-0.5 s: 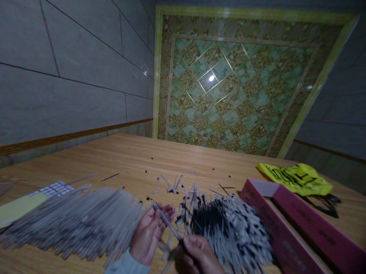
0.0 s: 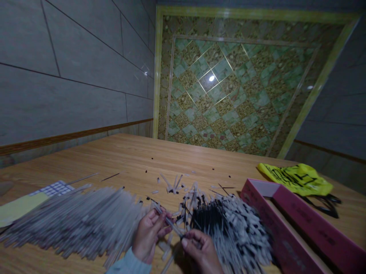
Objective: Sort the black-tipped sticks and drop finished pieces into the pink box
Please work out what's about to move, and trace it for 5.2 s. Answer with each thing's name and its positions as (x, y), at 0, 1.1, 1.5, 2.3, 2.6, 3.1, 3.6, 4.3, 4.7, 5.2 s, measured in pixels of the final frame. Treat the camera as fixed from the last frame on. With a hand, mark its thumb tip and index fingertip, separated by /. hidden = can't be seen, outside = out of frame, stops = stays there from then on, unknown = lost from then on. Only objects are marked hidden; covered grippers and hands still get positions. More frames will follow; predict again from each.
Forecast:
translucent plastic sleeve: (169, 222) (169, 224) (169, 224) (167, 224) (167, 224) (124, 203) hidden hidden hidden hidden
thin black stick: hidden hidden hidden hidden hidden (192, 242) (193, 227) hidden hidden hidden
left hand: (168, 213)/(166, 212) (170, 214)/(168, 216) (170, 213)/(167, 215) (166, 211)/(163, 215) (169, 213)/(164, 218) (129, 200)/(128, 197) (126, 212)/(131, 203) (143, 209)/(145, 202) (144, 209)/(146, 203) (148, 212)/(152, 206)
right hand: (184, 239)/(183, 245) (182, 243)/(186, 244) (181, 242)/(184, 248) (192, 232)/(189, 240) (181, 242)/(179, 252) (196, 243)/(199, 251) (196, 230)/(202, 241) (231, 225)/(232, 233) (232, 232)/(232, 238) (235, 203)/(238, 206)

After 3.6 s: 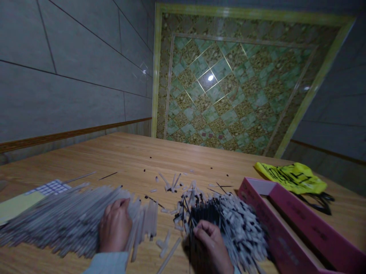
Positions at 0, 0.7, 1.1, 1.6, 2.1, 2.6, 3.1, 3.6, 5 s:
left hand: (124, 211)/(129, 201) (141, 207)/(143, 200) (142, 208)/(144, 202) (146, 210)/(151, 204) (159, 215)/(166, 215) (155, 224)/(156, 227) (152, 223)/(154, 226) (153, 223)/(156, 225) (167, 222)/(172, 229)
right hand: (194, 228)/(199, 238) (229, 222)/(229, 230) (229, 230)/(229, 235) (233, 201)/(235, 204) (194, 208)/(191, 208) (185, 207)/(184, 202) (165, 199)/(167, 197) (156, 196)/(159, 194) (223, 199)/(224, 202)

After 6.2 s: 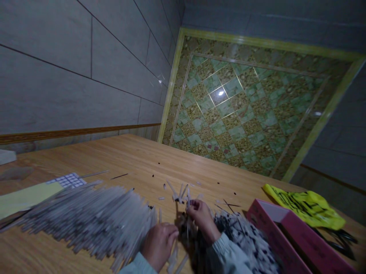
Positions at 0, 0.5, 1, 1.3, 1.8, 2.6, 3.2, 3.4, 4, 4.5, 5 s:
translucent plastic sleeve: (189, 204) (190, 224) (188, 238) (196, 236) (216, 241) (174, 228) (176, 227) (176, 227) (176, 228) (176, 228) (174, 225)
left hand: (177, 231)/(179, 241) (189, 251)/(186, 247) (188, 237)/(182, 239) (188, 235)/(185, 241) (191, 235)/(189, 244) (169, 215)/(171, 213) (180, 224)/(178, 223) (180, 223)/(176, 224) stops
right hand: (186, 207)/(187, 209) (186, 229)/(189, 225) (186, 252)/(193, 256) (199, 248)/(202, 255) (214, 233)/(212, 243) (198, 243)/(186, 262) (193, 249)/(188, 271) (190, 253)/(190, 264) (189, 253)/(189, 257) (191, 249)/(185, 265) (189, 253)/(189, 258)

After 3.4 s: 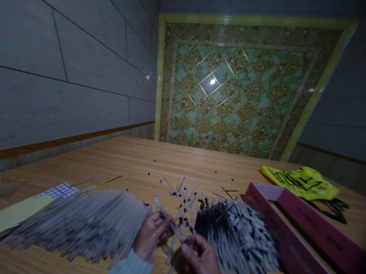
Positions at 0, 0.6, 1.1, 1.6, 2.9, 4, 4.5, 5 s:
translucent plastic sleeve: (169, 221) (169, 222) (170, 222) (167, 220) (177, 226) (174, 229) stops
left hand: (172, 217)/(170, 218) (172, 216)/(170, 219) (172, 216)/(170, 219) (171, 215)/(168, 220) (180, 230)/(183, 225) (179, 224)/(179, 232) (179, 228)/(180, 233) (179, 223)/(179, 234)

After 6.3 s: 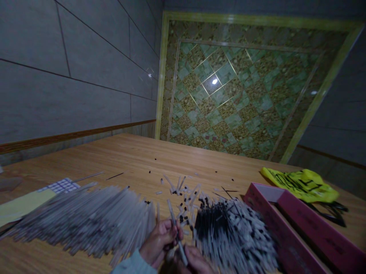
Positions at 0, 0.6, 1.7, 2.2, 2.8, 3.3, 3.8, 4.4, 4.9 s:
translucent plastic sleeve: (176, 231) (175, 228) (176, 233) (167, 218) (179, 228) (187, 250) (181, 224) (150, 198) hidden
thin black stick: hidden hidden hidden hidden hidden hidden hidden (168, 241) (180, 231)
left hand: (180, 228)/(180, 232) (181, 224)/(181, 236) (180, 230)/(180, 235) (177, 219)/(177, 228) (184, 228)/(184, 236) (187, 248)/(189, 240) (180, 221)/(183, 216) (154, 203)/(157, 200) (129, 210)/(128, 208)
right hand: (187, 244)/(179, 272) (179, 248)/(181, 262) (188, 255)/(177, 272) (180, 258)/(185, 266) (195, 231)/(191, 239) (202, 227)/(198, 229) (192, 237)/(186, 250) (178, 258)/(179, 263) (187, 246)/(187, 255)

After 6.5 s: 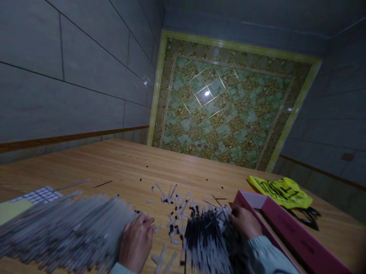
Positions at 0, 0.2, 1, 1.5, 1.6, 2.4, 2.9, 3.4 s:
translucent plastic tube: (186, 203) (186, 203) (184, 198) (183, 195) (184, 196) (169, 224) (169, 229) hidden
left hand: (150, 225)/(156, 222) (151, 226)/(157, 224) (156, 228)/(162, 231) (156, 229)/(163, 230) (156, 229)/(163, 231) (166, 222)/(175, 223) (165, 224)/(170, 225) (121, 226)/(129, 211)
right hand: (232, 213)/(232, 214) (229, 212)/(228, 213) (181, 196)/(184, 194) (182, 194)/(184, 191) (181, 196)/(183, 194) (165, 229)/(164, 229) (166, 232)/(166, 233) (171, 235)/(170, 236)

